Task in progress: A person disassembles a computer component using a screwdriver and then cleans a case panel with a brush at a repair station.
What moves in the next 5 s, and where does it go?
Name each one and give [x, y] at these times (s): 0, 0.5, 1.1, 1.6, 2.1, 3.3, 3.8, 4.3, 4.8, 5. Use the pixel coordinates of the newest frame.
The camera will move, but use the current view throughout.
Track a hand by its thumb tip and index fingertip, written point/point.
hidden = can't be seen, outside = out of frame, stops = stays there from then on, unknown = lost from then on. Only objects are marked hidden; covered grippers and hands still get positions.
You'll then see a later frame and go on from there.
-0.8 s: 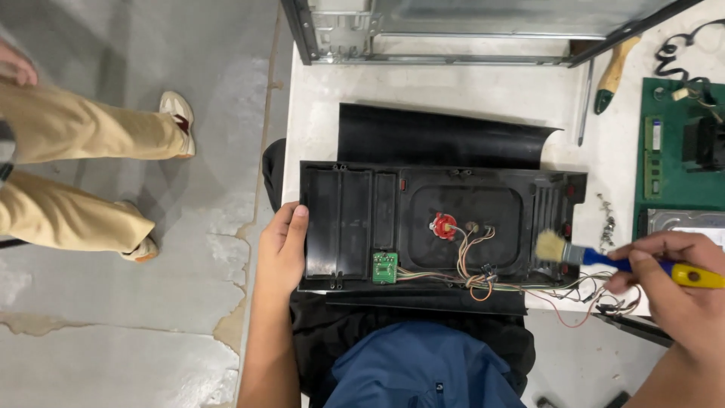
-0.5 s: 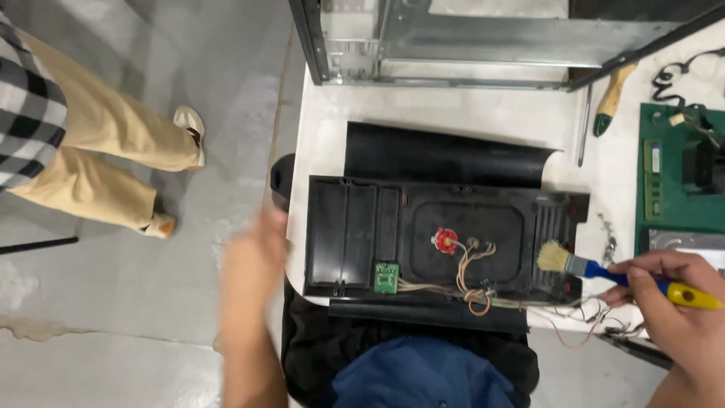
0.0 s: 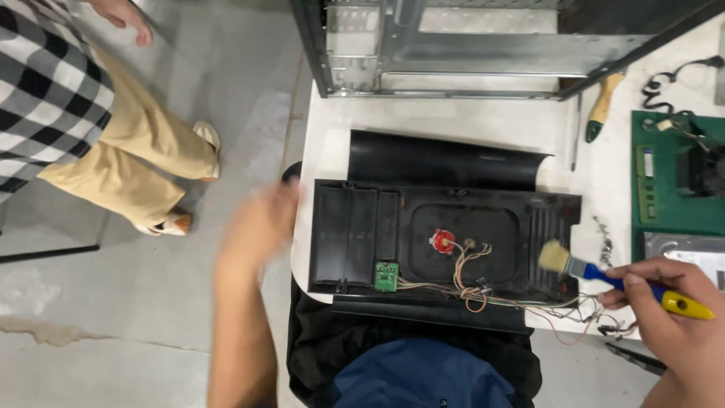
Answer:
black plastic front panel with wires: [446, 243] [443, 244] [436, 243] [434, 245] [433, 246] [436, 246] [257, 181] [66, 112] outside outside
brush with blue and yellow handle: [621, 282] [614, 271] [567, 239] [488, 234] [498, 248] [702, 368] [702, 348] [665, 328] [652, 327] [662, 339]
left hand: [294, 187]/[285, 210] [341, 239]/[327, 251] [319, 218]/[314, 216] [317, 217]/[315, 222] [315, 216]/[313, 225] [306, 235]/[308, 238] unknown
right hand: [635, 271]/[635, 271] [619, 274]/[620, 270] [568, 239]/[569, 234] [480, 239]/[479, 233] [492, 253]/[491, 239] outside/[692, 351] outside/[699, 318] [692, 292]/[658, 290] [683, 289]/[646, 296] [681, 290]/[644, 302]

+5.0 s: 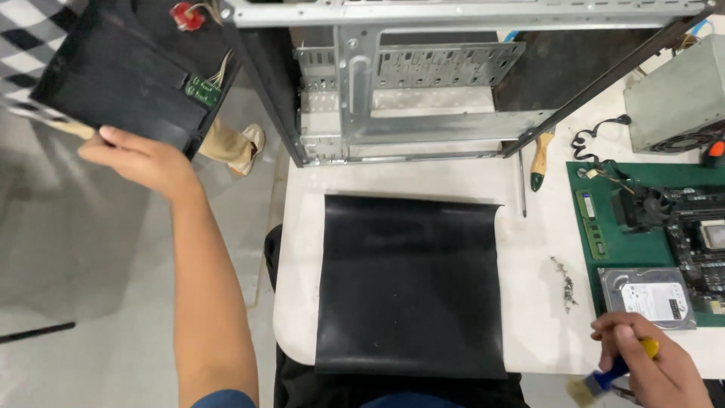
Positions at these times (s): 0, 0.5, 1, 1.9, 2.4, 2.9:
black plastic front panel with wires: [156, 48] outside [300, 10] hidden hidden [436, 83]
brush with blue and yellow handle: [614, 369] [658, 321] [652, 260] [638, 100] [679, 126] outside
open metal computer case: [425, 70] [425, 70] [425, 70] [430, 39] [431, 1] [425, 180]
left hand: [105, 134]/[113, 136] [209, 2]/[206, 10] [280, 8]/[276, 23] [244, 105]/[245, 73] [183, 85]/[172, 18] [126, 269]/[180, 174]
right hand: [620, 320]/[595, 334] [628, 298]/[608, 308] unknown

